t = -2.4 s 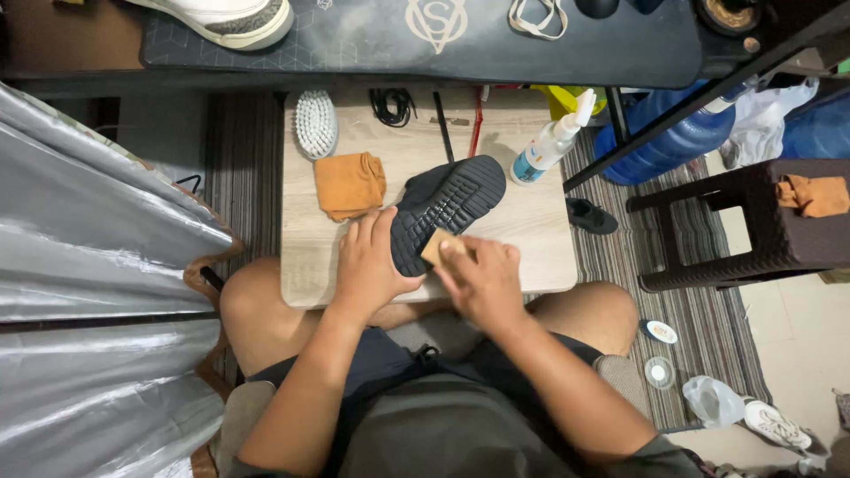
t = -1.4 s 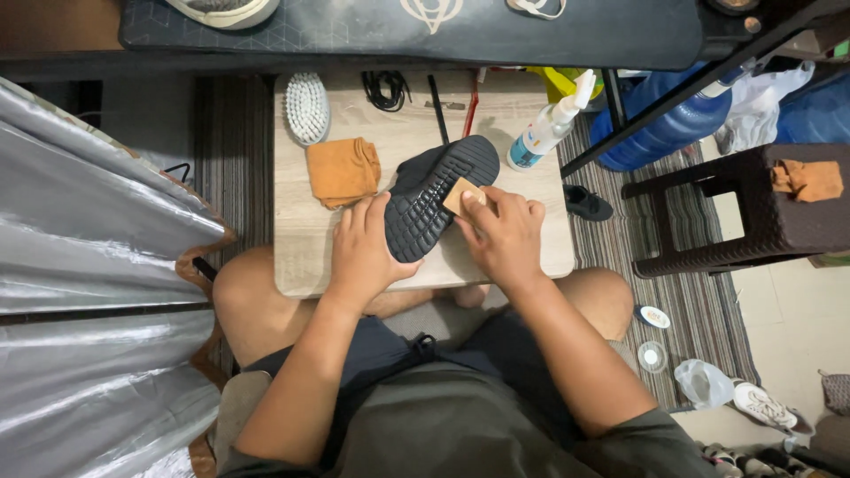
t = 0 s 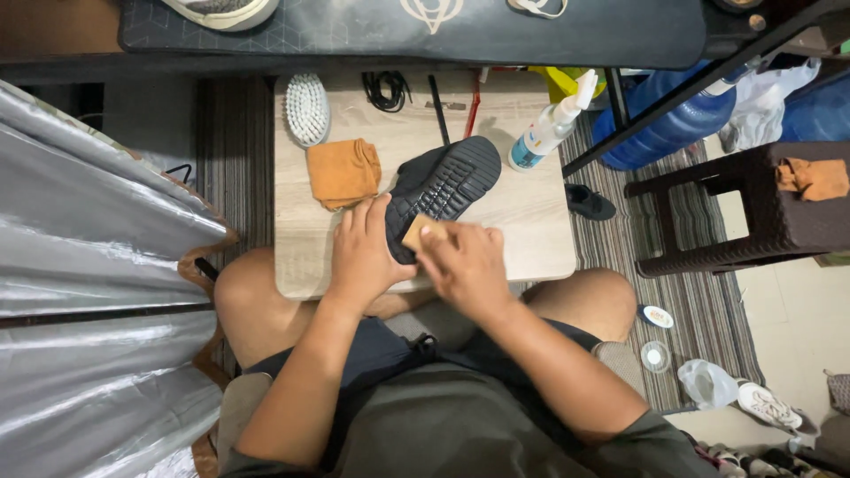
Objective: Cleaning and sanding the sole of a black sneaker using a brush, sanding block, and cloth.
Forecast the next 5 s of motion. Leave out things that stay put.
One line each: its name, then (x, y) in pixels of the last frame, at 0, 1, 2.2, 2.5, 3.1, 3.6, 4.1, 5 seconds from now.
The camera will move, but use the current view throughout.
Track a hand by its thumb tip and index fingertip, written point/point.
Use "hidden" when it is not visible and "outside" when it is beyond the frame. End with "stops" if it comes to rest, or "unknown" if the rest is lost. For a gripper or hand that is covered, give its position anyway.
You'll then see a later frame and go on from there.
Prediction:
small tan scrubbing block: (421, 234) (449, 186) (423, 224) (428, 214) (414, 238) (451, 183) (420, 225) (417, 228)
right hand: (421, 254)/(425, 238) (445, 206)/(450, 190) (419, 247)/(423, 230) (426, 235)/(433, 222) (412, 260)/(415, 245) (442, 204)/(453, 187) (415, 250)/(426, 237) (414, 249)/(421, 236)

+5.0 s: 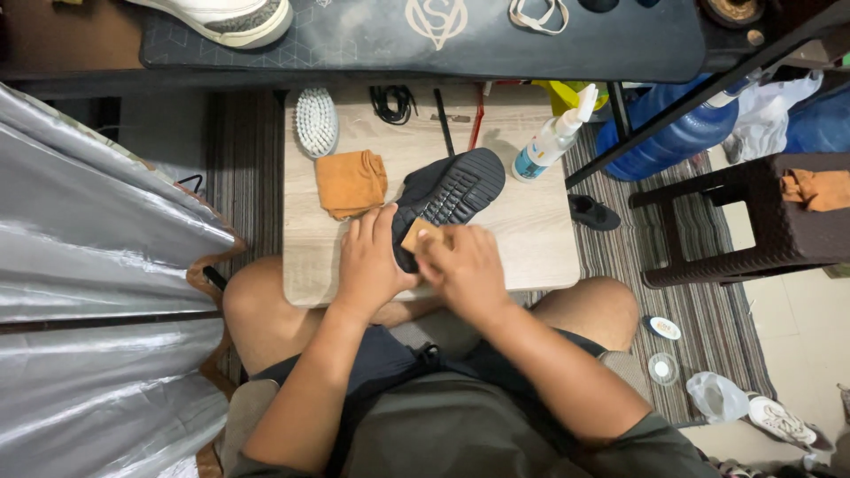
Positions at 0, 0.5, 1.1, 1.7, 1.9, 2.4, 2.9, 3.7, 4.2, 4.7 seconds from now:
black sneaker: (446, 203) (446, 205) (444, 205) (445, 204) (444, 204) (445, 204) (447, 201) (447, 206) (460, 230) (459, 225)
small tan scrubbing block: (422, 236) (442, 210) (457, 190) (443, 212) (445, 196) (440, 195) (413, 248) (434, 210) (448, 261) (445, 236)
left hand: (412, 272)/(394, 204) (421, 275)/(394, 205) (422, 273)/(395, 205) (420, 274)/(394, 205) (422, 275)/(394, 204) (420, 272)/(394, 205) (405, 271)/(392, 206) (420, 278)/(396, 204) (420, 298)/(409, 218) (437, 286)/(409, 214)
right hand: (419, 258)/(426, 244) (439, 226)/(448, 216) (451, 210)/(464, 203) (440, 232)/(448, 217) (442, 220)/(448, 203) (438, 217)/(446, 208) (410, 272)/(417, 260) (432, 233)/(436, 206) (442, 283)/(447, 249) (440, 264)/(446, 228)

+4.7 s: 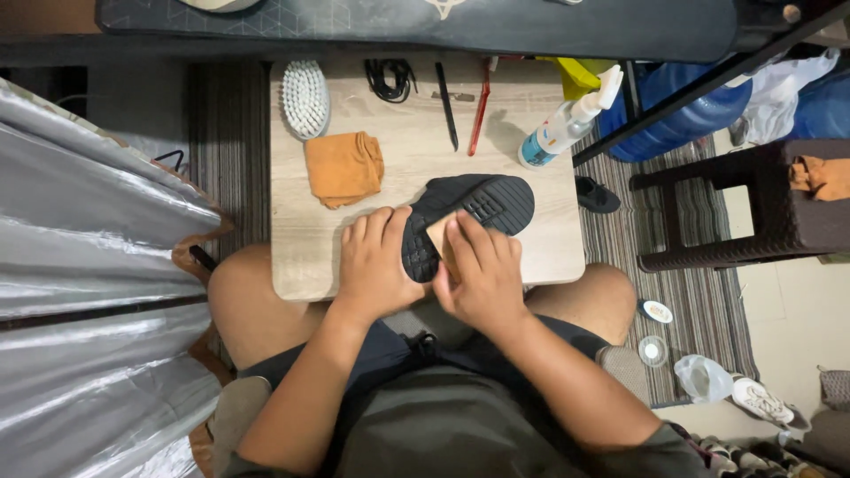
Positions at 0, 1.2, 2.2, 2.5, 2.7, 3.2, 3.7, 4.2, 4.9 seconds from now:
right hand: (441, 263)/(448, 224) (439, 247)/(428, 207) (448, 285)/(440, 245) (427, 227)/(422, 184) (416, 197)/(414, 156) (437, 248)/(426, 201) (434, 250)/(423, 206) (422, 208)/(417, 164) (447, 253)/(451, 218)

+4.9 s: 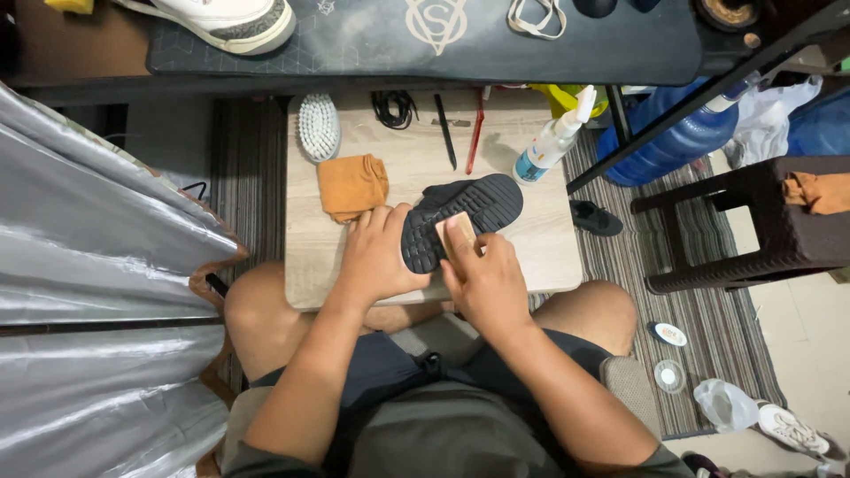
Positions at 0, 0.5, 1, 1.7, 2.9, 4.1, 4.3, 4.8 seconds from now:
small tan scrubbing block: (457, 235) (429, 213) (435, 214) (430, 201) (427, 190) (434, 213) (422, 185) (442, 239)
right hand: (446, 258)/(448, 224) (423, 235)/(420, 206) (428, 240)/(427, 210) (423, 221)/(427, 195) (420, 210)/(423, 184) (425, 236)/(428, 207) (412, 206)/(418, 181) (437, 267)/(436, 238)

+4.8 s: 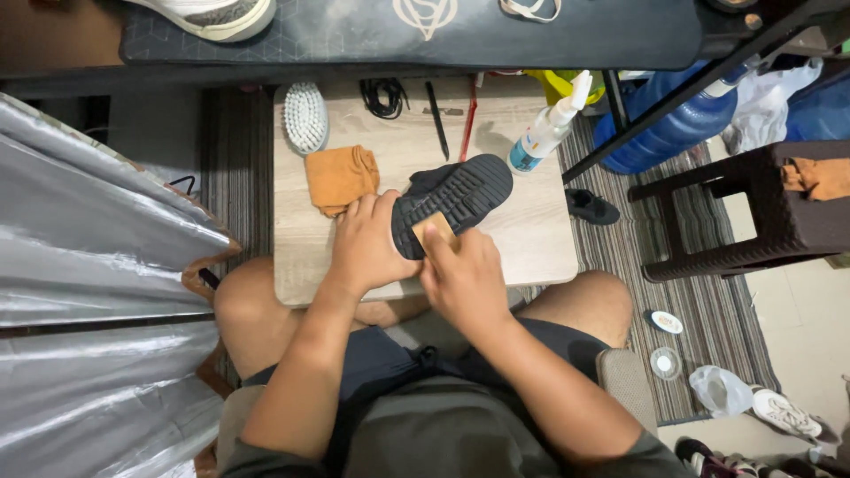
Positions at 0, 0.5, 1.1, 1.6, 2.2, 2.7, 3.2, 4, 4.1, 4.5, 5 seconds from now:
small tan scrubbing block: (434, 232) (423, 204) (430, 225) (435, 240) (424, 204) (434, 259) (417, 186) (428, 211) (420, 189) (423, 208) (444, 260)
right hand: (429, 261)/(427, 231) (417, 229)/(417, 200) (423, 257)/(424, 224) (426, 267)/(429, 239) (416, 230)/(420, 198) (427, 285)/(428, 258) (405, 209)/(412, 182) (416, 235)/(420, 207) (410, 210)/(415, 184) (416, 235)/(420, 203) (436, 286)/(439, 258)

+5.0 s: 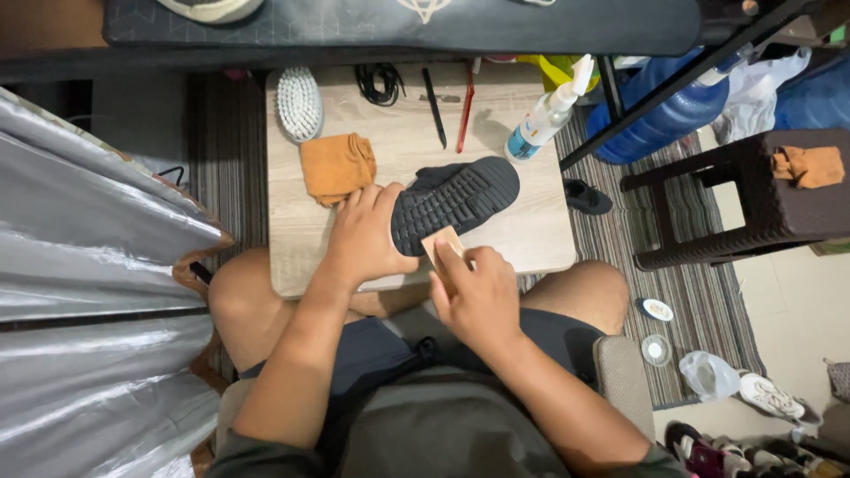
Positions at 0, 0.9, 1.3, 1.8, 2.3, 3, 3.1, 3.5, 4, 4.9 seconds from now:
small tan scrubbing block: (444, 248) (440, 239) (448, 215) (419, 160) (459, 255) (412, 168) (419, 179) (442, 247) (421, 185) (441, 238)
right hand: (436, 275)/(439, 246) (434, 268)/(434, 239) (440, 241)/(442, 214) (411, 185)/(412, 157) (455, 279)/(455, 255) (401, 188)/(409, 163) (407, 201)/(414, 174) (434, 273)/(436, 247) (410, 207)/(414, 179) (432, 262)/(436, 236)

